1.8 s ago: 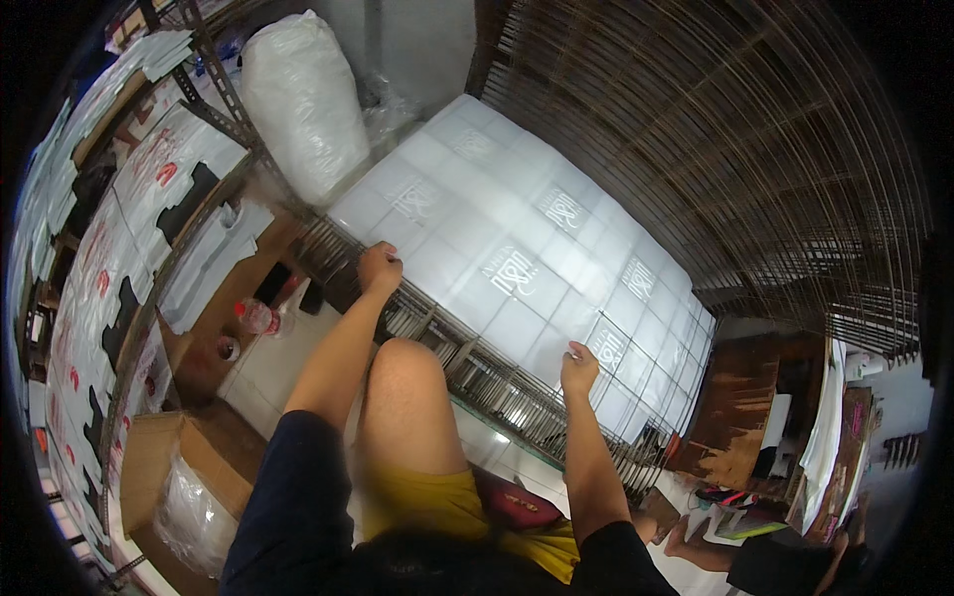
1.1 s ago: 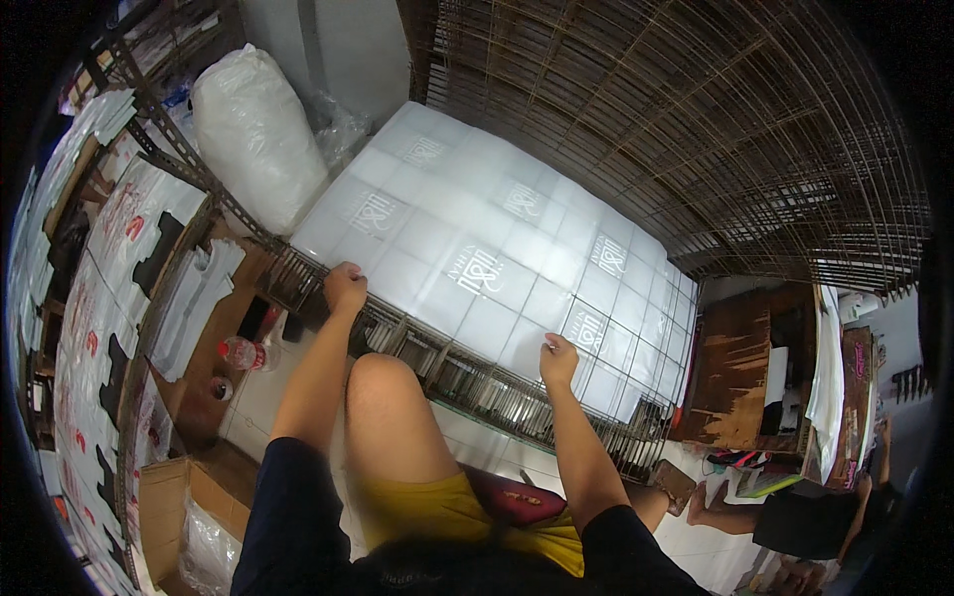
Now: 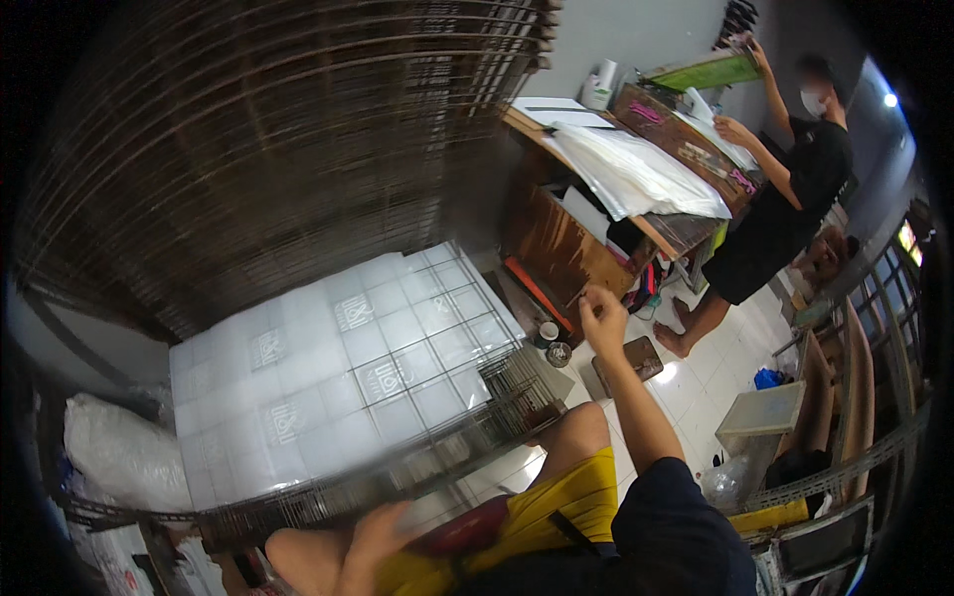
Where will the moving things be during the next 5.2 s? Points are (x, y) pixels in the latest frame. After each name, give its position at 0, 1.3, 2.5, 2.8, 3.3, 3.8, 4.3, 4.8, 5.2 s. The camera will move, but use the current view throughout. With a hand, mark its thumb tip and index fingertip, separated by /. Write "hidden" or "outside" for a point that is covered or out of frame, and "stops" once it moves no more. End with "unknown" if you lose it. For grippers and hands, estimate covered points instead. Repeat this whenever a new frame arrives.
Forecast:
translucent plastic bag with white logo: hidden (694, 157) (361, 376) (384, 391) (379, 393) stops
left hand: (418, 530)/(407, 503) (506, 429)/(495, 420) (299, 447)/(292, 433) (343, 460)/(339, 454) (339, 465)/(333, 459) (342, 468)/(334, 463) (338, 468)/(333, 464) (333, 469)/(329, 465) (305, 467)/(293, 464)
right hand: (584, 302)/(589, 291) (741, 146)/(737, 126) (512, 333)/(498, 307) (492, 379)/(483, 372) (485, 381)/(478, 370) (483, 383)/(479, 373) (481, 381)/(477, 373) (480, 385)/(475, 375) (503, 377)/(500, 367)

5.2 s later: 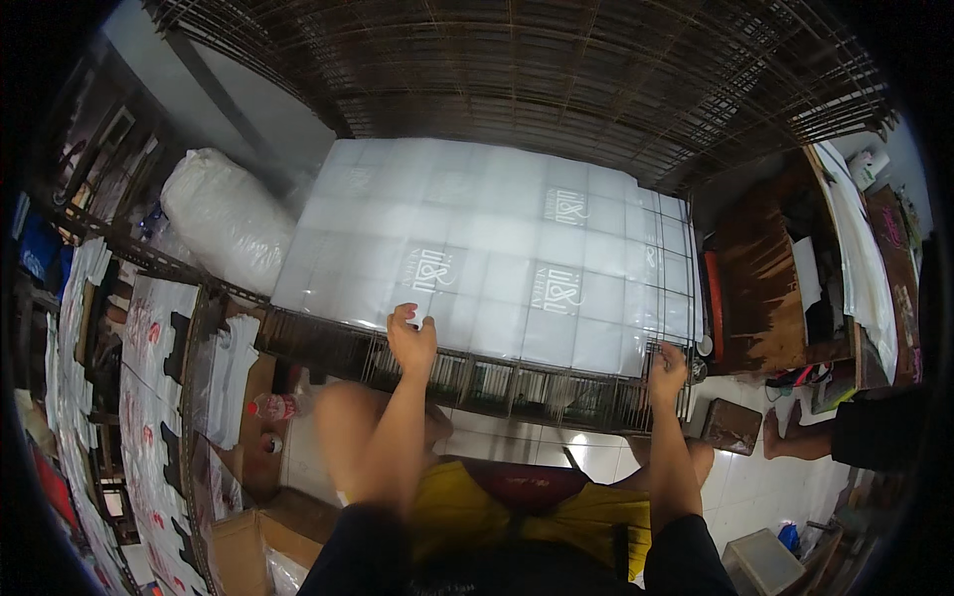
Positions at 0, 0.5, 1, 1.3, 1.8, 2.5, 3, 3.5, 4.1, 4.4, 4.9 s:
translucent plastic bag with white logo: hidden hidden hidden hidden (882, 292) (852, 419) (699, 454) (687, 354) (697, 260) (655, 268) (645, 254)
left hand: (425, 319)/(414, 309) (506, 455)/(509, 434) (512, 469)/(480, 461) (497, 462)/(471, 450) (600, 446)/(581, 427) (792, 342)/(791, 353) (602, 395)/(629, 394) (635, 251)/(621, 246) (636, 297)/(611, 257) (594, 324)/(584, 306) (592, 317)/(590, 313)
right hand: (660, 357)/(663, 345) (830, 351)/(838, 341) (839, 344)/(857, 341) (872, 321)/(892, 318) (883, 321)/(890, 306) (676, 544)/(690, 501) (754, 420)/(737, 419) (790, 299)/(796, 293) (771, 329)/(771, 303) (693, 348)/(696, 331) (689, 333)/(692, 322)

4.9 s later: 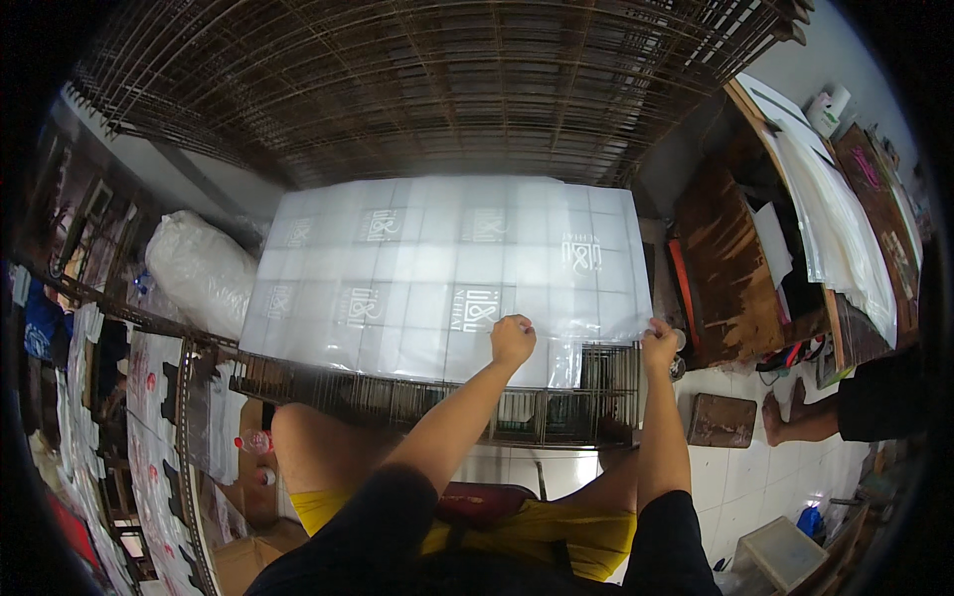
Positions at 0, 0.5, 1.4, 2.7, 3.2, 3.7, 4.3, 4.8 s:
metal wire drying shelf: hidden hidden hidden (460, 149) (442, 284) stops
translucent plastic bag with white logo: hidden hidden hidden (868, 247) (847, 239) (909, 277) (488, 285) (334, 380)
left hand: (529, 330)/(527, 326) (529, 330)/(521, 322) (444, 337)/(434, 327) (255, 154)/(278, 139) (394, 420)/(405, 421) (444, 421)/(440, 425) (396, 386)/(510, 399) (386, 374)/(446, 379)
right hand: (648, 332)/(652, 320) (648, 329)/(651, 318) (645, 325)/(652, 317) (866, 283)/(875, 284) (887, 318)/(886, 316) unknown

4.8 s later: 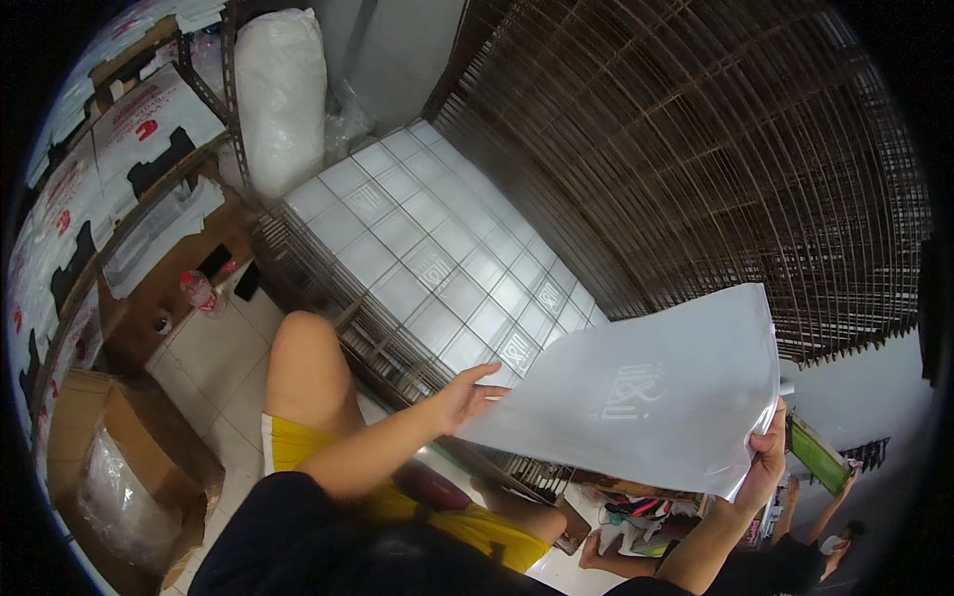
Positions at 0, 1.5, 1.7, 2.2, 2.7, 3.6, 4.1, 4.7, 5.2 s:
translucent plastic bag with white logo: (641, 392) (422, 169) (423, 168) (428, 170) (419, 166) stops
translucent plastic bag with white logo: hidden hidden hidden hidden hidden hidden (745, 458) (761, 481) (708, 522)
left hand: (492, 365)/(521, 394) (421, 298)/(424, 274) (419, 306)/(423, 281) (414, 311)/(419, 288) (410, 311)/(414, 288) (400, 312)/(404, 292) (390, 320)/(396, 301) (462, 402)/(468, 380) (623, 432)/(607, 456)
right hand: (758, 439)/(763, 396) (454, 222)/(471, 210) (457, 231)/(464, 222) (459, 232)/(467, 221) (456, 230)/(463, 222) (603, 384)/(614, 377) (727, 471)/(745, 473) (776, 504)/(781, 499) (780, 556)/(798, 544)

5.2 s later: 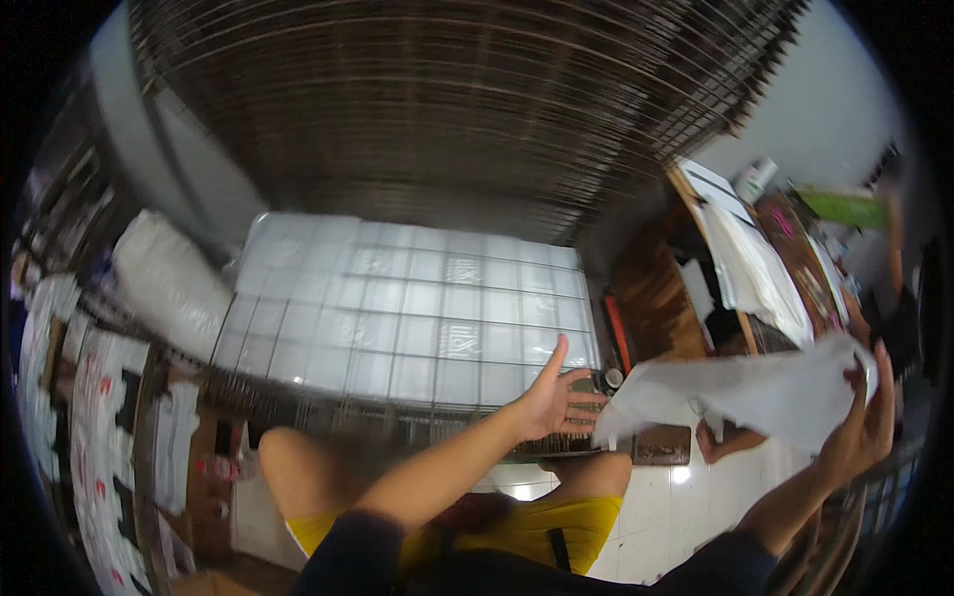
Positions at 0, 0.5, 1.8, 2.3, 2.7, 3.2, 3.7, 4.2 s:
translucent plastic bag with white logo: (738, 395) (511, 385) (382, 267) (377, 264) stops
left hand: (576, 356)/(594, 383) (405, 367)/(399, 359) (386, 357)/(371, 337) (399, 367)/(389, 343) stops
right hand: (863, 377)/(878, 347) (687, 330)/(670, 313) (457, 294)/(459, 274) stops

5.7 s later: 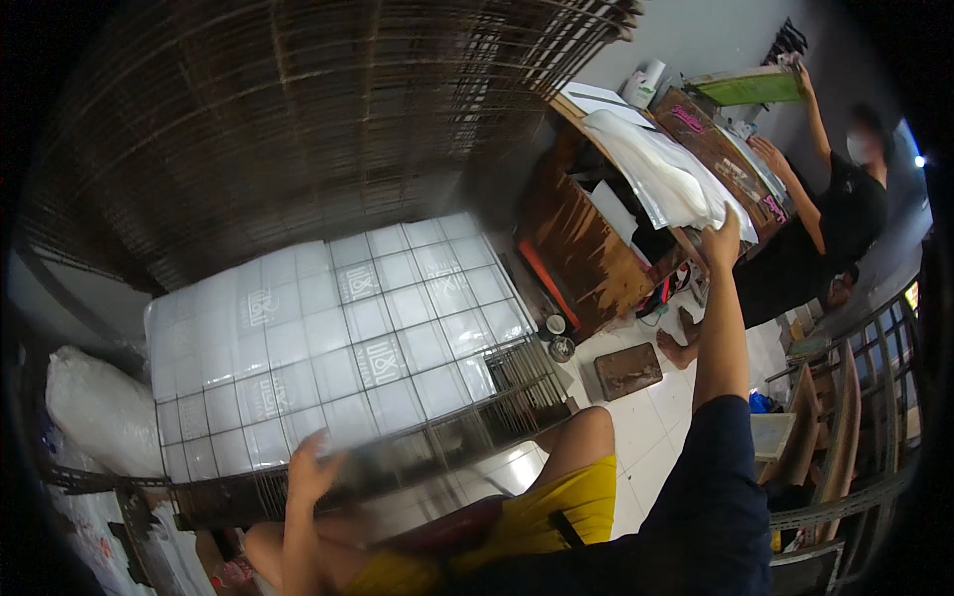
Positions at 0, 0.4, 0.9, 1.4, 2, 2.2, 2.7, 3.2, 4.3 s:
translucent plastic bag with white logo: (678, 171) (680, 173) (716, 261) (622, 453) (651, 421) (645, 403) (584, 396) (368, 266) (375, 280)
left hand: (343, 455)/(326, 434) (381, 455)/(365, 432) (527, 372)/(571, 383) (470, 449)/(496, 457) (540, 467)/(579, 468) (562, 454)/(602, 450) (442, 448)/(445, 439) (250, 294)/(252, 285) (390, 458)/(374, 441)
right hand: (712, 222)/(723, 204) (727, 197)/(729, 188) (858, 249)/(860, 218) (764, 377)/(763, 348) (825, 408)/(832, 343) (826, 370)/(825, 322) (780, 304)/(769, 256) (532, 193)/(519, 168) (464, 283)/(460, 263)

